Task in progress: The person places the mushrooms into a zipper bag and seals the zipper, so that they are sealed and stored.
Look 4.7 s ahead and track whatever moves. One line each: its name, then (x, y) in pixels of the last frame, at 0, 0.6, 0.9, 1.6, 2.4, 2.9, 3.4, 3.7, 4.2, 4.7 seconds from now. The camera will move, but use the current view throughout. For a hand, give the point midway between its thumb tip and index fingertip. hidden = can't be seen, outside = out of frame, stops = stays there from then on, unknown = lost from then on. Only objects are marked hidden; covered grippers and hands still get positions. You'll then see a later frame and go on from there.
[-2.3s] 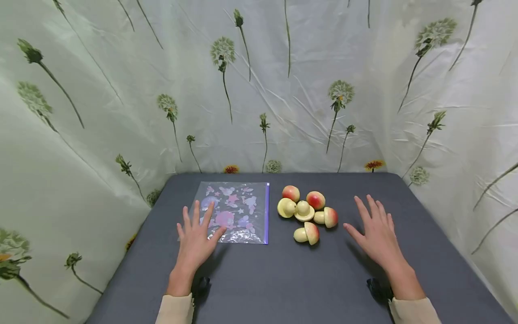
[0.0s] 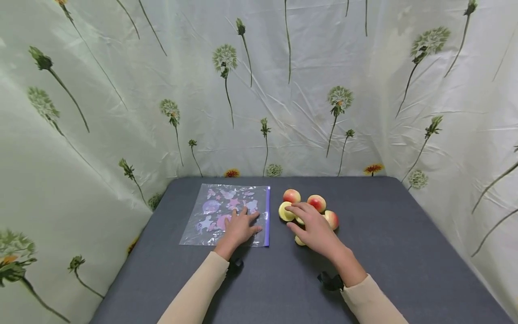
left hand: (258, 221) (253, 222) (250, 223) (250, 214) (253, 213) (254, 213) (256, 214) (255, 213) (252, 211) (248, 208)
right hand: (284, 219) (275, 222) (273, 223) (273, 221) (268, 216) (268, 216) (270, 214) (271, 215) (274, 217) (274, 222)

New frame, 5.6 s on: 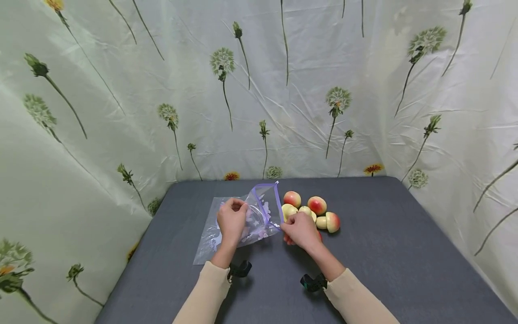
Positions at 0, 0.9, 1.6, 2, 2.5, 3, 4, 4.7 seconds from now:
right hand: (283, 231) (284, 231) (285, 225) (285, 220) (296, 222) (308, 231) (307, 239) (308, 241)

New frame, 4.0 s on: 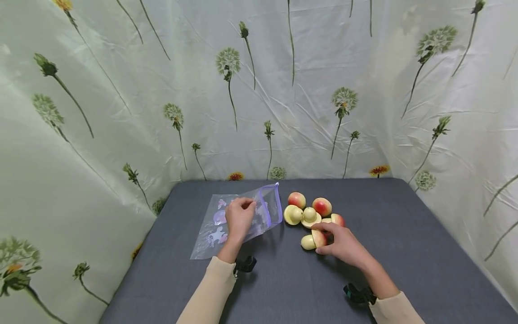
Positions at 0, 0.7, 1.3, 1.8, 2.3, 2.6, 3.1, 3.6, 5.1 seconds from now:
cream toy mushroom with red cap: (315, 240) (315, 240) (315, 241) (315, 240) (314, 239) (315, 237) (313, 231) (306, 222) (281, 201)
right hand: (312, 241) (313, 243) (313, 243) (313, 242) (311, 241) (312, 238) (311, 231) (304, 222) (279, 202)

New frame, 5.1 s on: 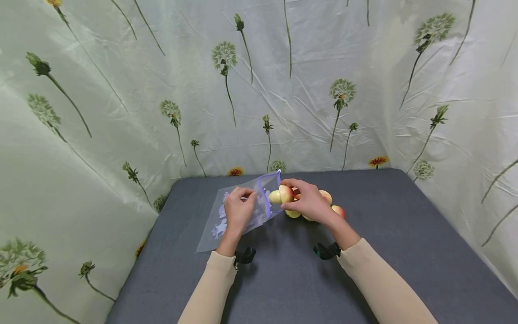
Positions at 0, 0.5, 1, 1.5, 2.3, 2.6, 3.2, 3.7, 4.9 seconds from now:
cream toy mushroom with red cap: (282, 195) (280, 194) (281, 196) (267, 205) hidden hidden hidden hidden hidden
right hand: (279, 196) (275, 196) (275, 198) (272, 197) (286, 195) (290, 198) (299, 201) (304, 204) (305, 209)

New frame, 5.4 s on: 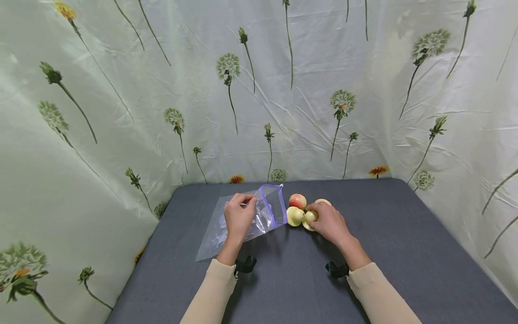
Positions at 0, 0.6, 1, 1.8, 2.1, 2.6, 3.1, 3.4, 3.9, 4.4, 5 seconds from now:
cream toy mushroom with red cap: (311, 220) (310, 218) (311, 216) (311, 211) (311, 210) (307, 207) (301, 205) (297, 203) (289, 201) (281, 201) (275, 206)
right hand: (306, 218) (306, 217) (307, 215) (309, 210) (309, 208) (305, 204) (300, 202) (297, 201) (290, 200) (281, 199) (274, 205)

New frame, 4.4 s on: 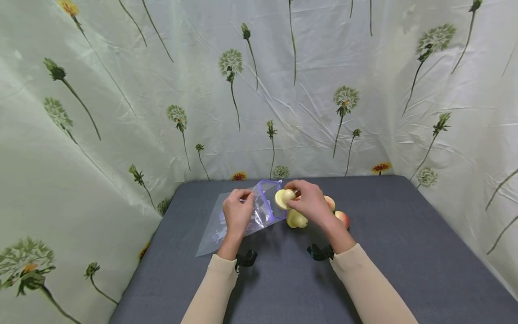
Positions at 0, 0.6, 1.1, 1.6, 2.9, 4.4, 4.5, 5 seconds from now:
cream toy mushroom with red cap: (285, 198) (278, 203) (275, 205) (273, 205) hidden hidden hidden hidden
right hand: (284, 196) (277, 201) (273, 204) (270, 205) (283, 202) (295, 217) stops

